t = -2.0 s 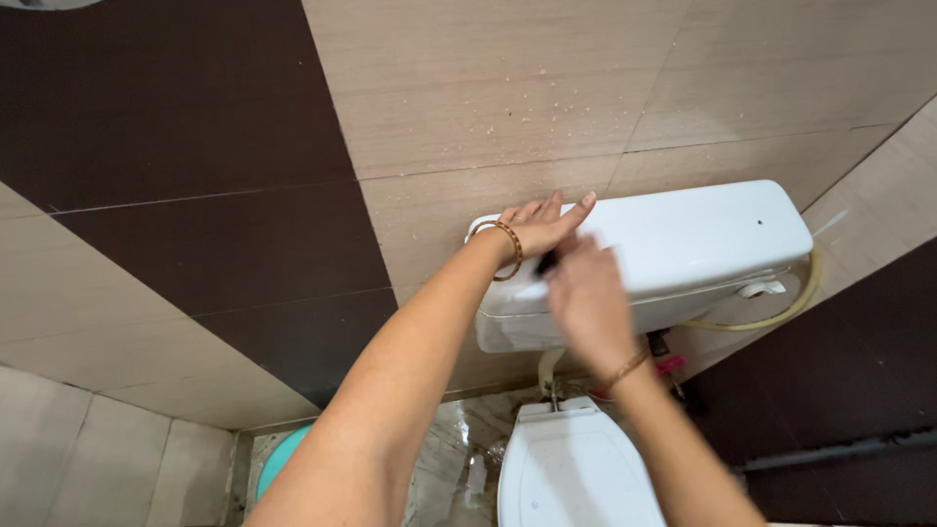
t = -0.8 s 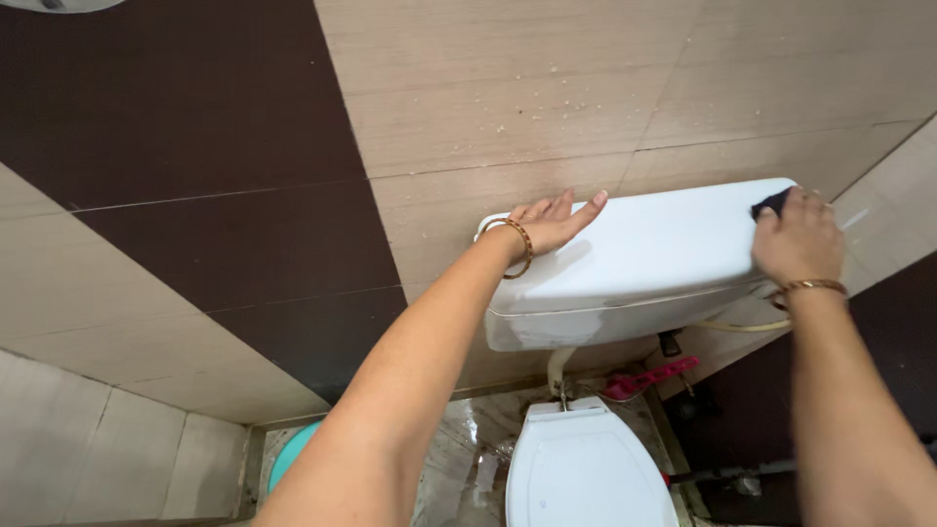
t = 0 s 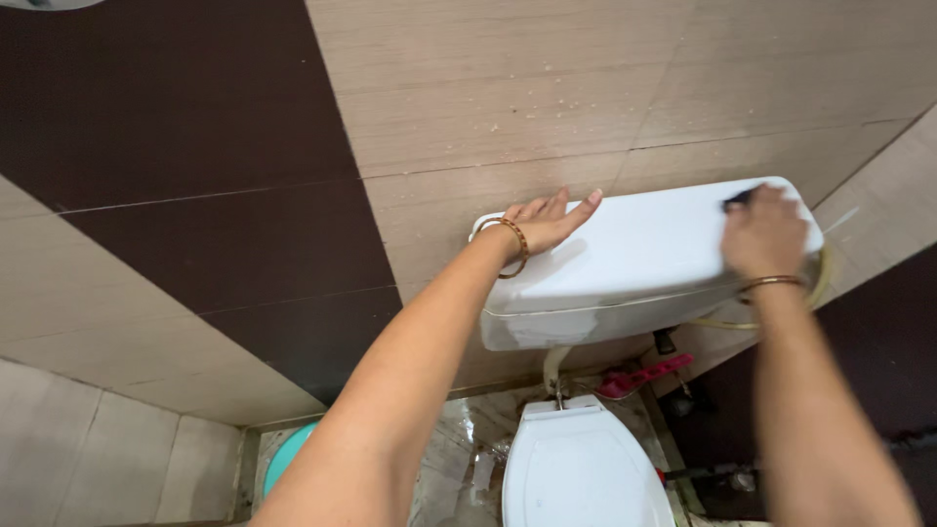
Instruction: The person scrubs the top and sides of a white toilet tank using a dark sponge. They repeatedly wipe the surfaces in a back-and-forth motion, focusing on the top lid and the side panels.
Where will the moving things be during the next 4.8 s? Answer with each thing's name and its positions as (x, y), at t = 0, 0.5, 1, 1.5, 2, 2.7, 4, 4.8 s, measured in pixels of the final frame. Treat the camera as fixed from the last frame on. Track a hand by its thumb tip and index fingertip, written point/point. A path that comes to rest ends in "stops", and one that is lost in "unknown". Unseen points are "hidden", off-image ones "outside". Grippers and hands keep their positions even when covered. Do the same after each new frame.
dark scrubbing sponge: (739, 201) (642, 240) (541, 262) (726, 193) (690, 212) (639, 234) (523, 274) (546, 261)
right hand: (735, 202)/(772, 175) (650, 252)/(654, 236) (554, 280)/(564, 259) (723, 194)/(752, 172) (693, 220)/(700, 212) (652, 244)/(652, 228) (535, 289)/(552, 254) (550, 275)/(562, 243)

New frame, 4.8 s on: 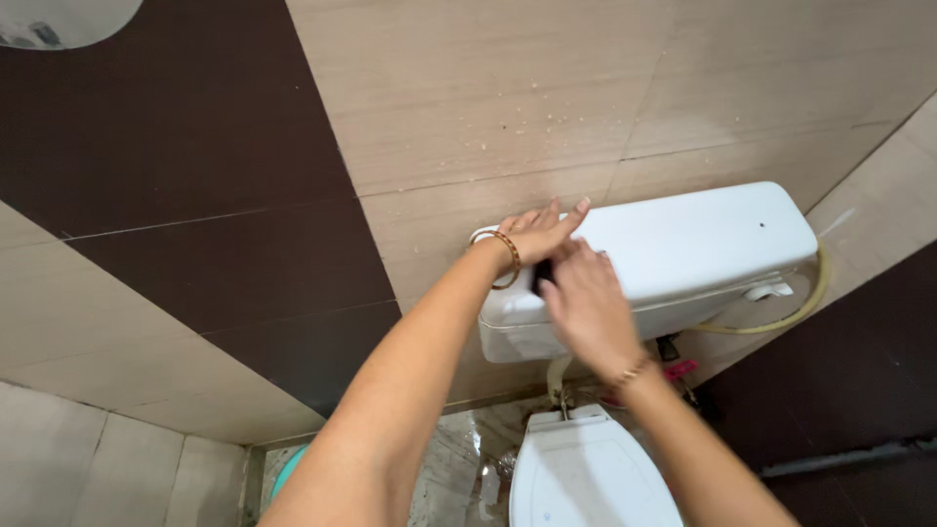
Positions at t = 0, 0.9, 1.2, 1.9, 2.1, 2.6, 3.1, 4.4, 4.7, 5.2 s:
dark scrubbing sponge: (545, 272) (626, 252) (716, 208) (747, 217) (564, 251) (783, 218) (594, 278) (588, 262) (608, 262) (579, 251)
right hand: (550, 286)/(560, 254) (634, 262)/(638, 235) (711, 218)/(732, 204) (746, 221)/(777, 210) (573, 260)/(574, 235) (774, 216)/(804, 204) (607, 291)/(618, 259) (595, 272)/(612, 234) (617, 274)/(620, 248) (586, 266)/(594, 246)

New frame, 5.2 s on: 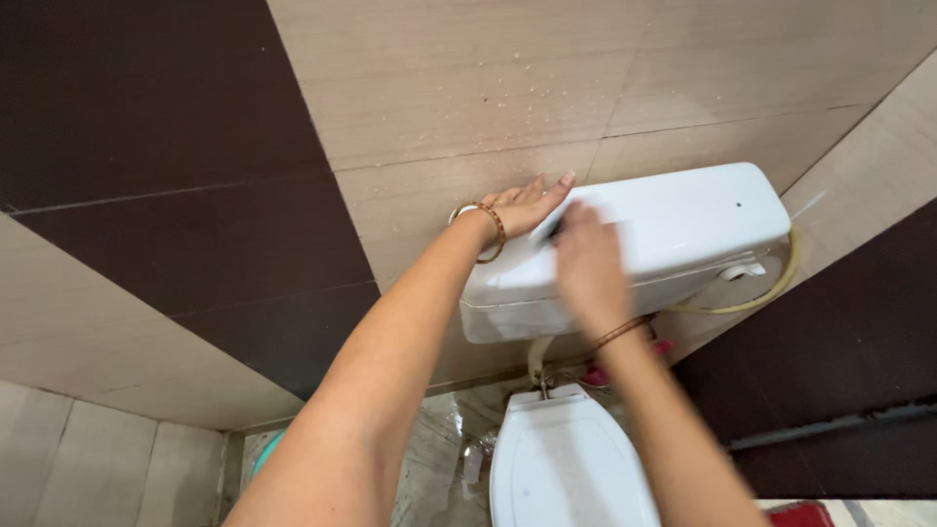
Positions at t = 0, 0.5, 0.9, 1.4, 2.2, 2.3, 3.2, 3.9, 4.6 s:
dark scrubbing sponge: (558, 230) (723, 189) (495, 277) (683, 188) (645, 196) (563, 226) (518, 250) (527, 250) (587, 226)
right hand: (565, 245)/(573, 224) (717, 189)/(749, 163) (505, 293)/(517, 250) (684, 196)/(697, 184) (650, 198)/(664, 177) (573, 238)/(579, 214) (527, 262)/(540, 224) (541, 271)/(547, 241) (592, 235)/(606, 206)

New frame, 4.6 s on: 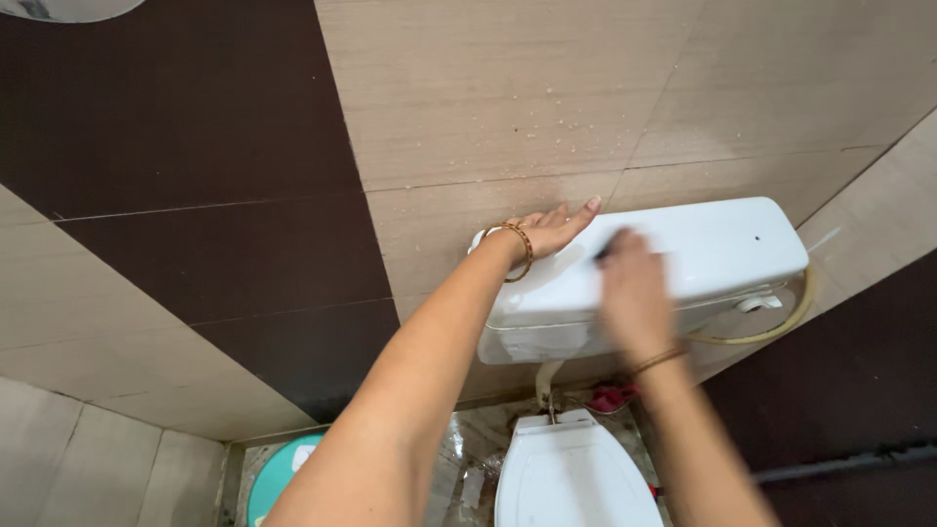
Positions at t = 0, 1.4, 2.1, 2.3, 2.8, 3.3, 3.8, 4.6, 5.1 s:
dark scrubbing sponge: (606, 252) (755, 227) (749, 219) (653, 233) (714, 228) (528, 284) (702, 230) (659, 239) (687, 248)
right hand: (611, 261)/(625, 233) (752, 234)/(783, 221) (747, 215)/(764, 198) (658, 235)/(667, 218) (717, 239)/(713, 232) (535, 302)/(550, 262) (707, 233)/(720, 213) (670, 249)/(677, 229) (706, 257)/(704, 242)

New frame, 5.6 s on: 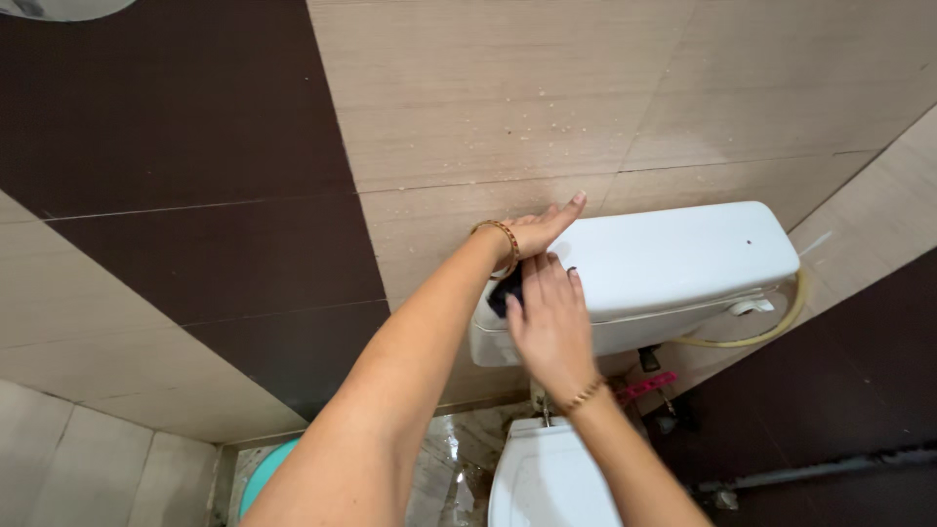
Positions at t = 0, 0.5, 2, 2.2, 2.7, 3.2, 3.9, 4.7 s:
dark scrubbing sponge: (507, 291) (689, 223) (747, 225) (611, 245) (730, 225) (528, 281) (543, 272) (567, 267)
left hand: (585, 213)/(557, 208) (589, 211)/(559, 207) (594, 212)/(561, 210) (594, 210)/(566, 208) (600, 216)/(566, 211) (592, 207)/(559, 210) (599, 212)/(565, 213) (610, 223)/(571, 210)
right hand: (519, 299)/(535, 263) (694, 232)/(707, 215) (749, 227)/(777, 219) (622, 253)/(627, 235) (730, 228)/(751, 211) (539, 284)/(552, 248) (568, 276)/(572, 251) (584, 277)/(589, 243)

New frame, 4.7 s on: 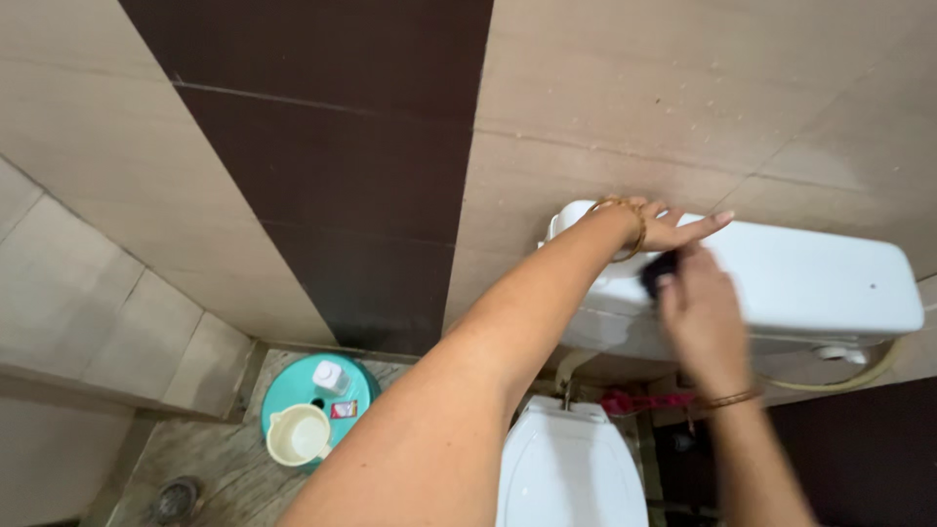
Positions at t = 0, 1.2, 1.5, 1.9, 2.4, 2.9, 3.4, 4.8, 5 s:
dark scrubbing sponge: (660, 269) (732, 240) (720, 267) (734, 253) (839, 276) (594, 273) (781, 255) (859, 272) (723, 256)
left hand: (725, 236)/(674, 211) (726, 222)/(679, 207) (724, 221)/(679, 211) (730, 213)/(687, 212) (719, 209)/(674, 206) (724, 204)/(672, 211) stops
right hand: (677, 285)/(693, 251) (739, 250)/(760, 230) (736, 280)/(754, 259) (739, 257)/(761, 237) (838, 276)/(869, 263) (597, 283)/(627, 257) (788, 261)/(812, 246) (861, 270)/(909, 256) (731, 260)/(748, 240)

